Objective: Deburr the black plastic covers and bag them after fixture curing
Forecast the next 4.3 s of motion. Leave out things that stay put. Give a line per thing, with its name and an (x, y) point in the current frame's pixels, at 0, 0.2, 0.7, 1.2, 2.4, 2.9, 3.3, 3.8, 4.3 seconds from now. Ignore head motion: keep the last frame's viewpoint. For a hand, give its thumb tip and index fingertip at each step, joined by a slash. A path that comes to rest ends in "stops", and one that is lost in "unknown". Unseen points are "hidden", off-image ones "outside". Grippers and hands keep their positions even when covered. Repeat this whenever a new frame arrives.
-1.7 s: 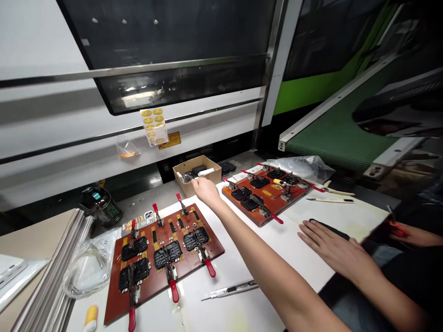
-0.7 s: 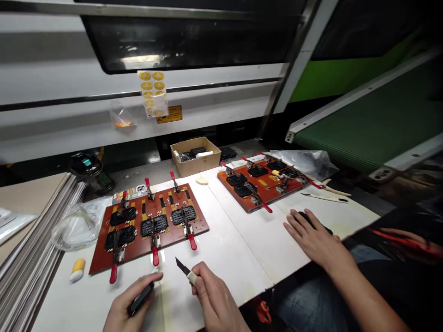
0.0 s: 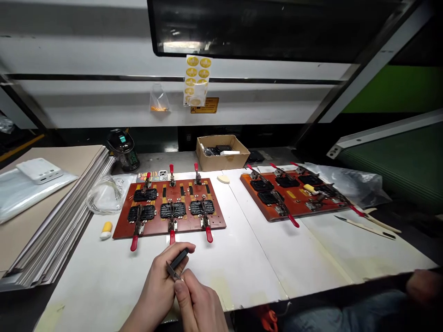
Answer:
utility knife: (176, 277) (172, 274) (165, 277) (170, 276) hidden hidden hidden (154, 295) (160, 283)
black plastic cover: (178, 261) (175, 261) (169, 263) (169, 265) (166, 269) (164, 273) (163, 276) (162, 280) (158, 278)
left hand: (185, 257)/(194, 247) (180, 264)/(190, 253) (173, 267)/(184, 252) (171, 273)/(183, 256) (174, 269)/(179, 258) unknown
right hand: (178, 279)/(177, 294) (175, 278)/(176, 296) (168, 281)/(172, 298) (171, 277)/(176, 298) unknown

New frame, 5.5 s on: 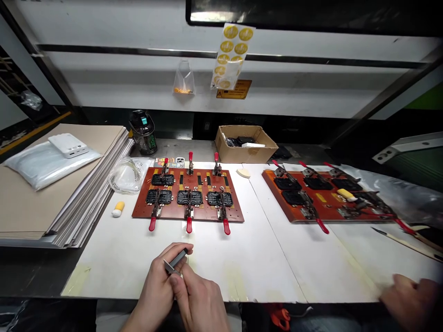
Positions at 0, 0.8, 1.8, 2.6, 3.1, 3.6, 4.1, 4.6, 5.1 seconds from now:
utility knife: (172, 271) (198, 247) (216, 260) (221, 247) (219, 249) (232, 259) stops
black plastic cover: (176, 260) (172, 263) (193, 275) (189, 264) (189, 264) (188, 264) (188, 266) stops
yellow and white dauber: (118, 208) (118, 208) (118, 208) (118, 208) (119, 224) (217, 272) (199, 279) (213, 269) (202, 270)
left hand: (184, 258)/(193, 249) (180, 258)/(187, 248) (184, 270)/(179, 246) (128, 221)/(122, 211) (128, 227)/(120, 218) (192, 287)/(193, 257) (186, 277)/(185, 242) stops
right hand: (175, 274)/(176, 282) (194, 251)/(202, 271) (206, 251)/(204, 257) (221, 251)/(220, 239) (223, 251)/(221, 240) (211, 272)/(207, 274) (197, 278)/(191, 266) (212, 278)/(209, 264) (202, 275)/(197, 263)

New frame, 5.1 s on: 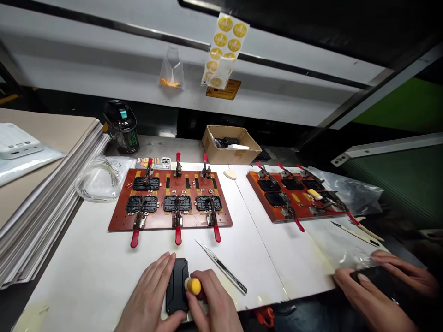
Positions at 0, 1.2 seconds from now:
yellow and white dauber: (193, 286) (194, 306)
right hand: (193, 293)/(188, 280) (194, 304)/(189, 301)

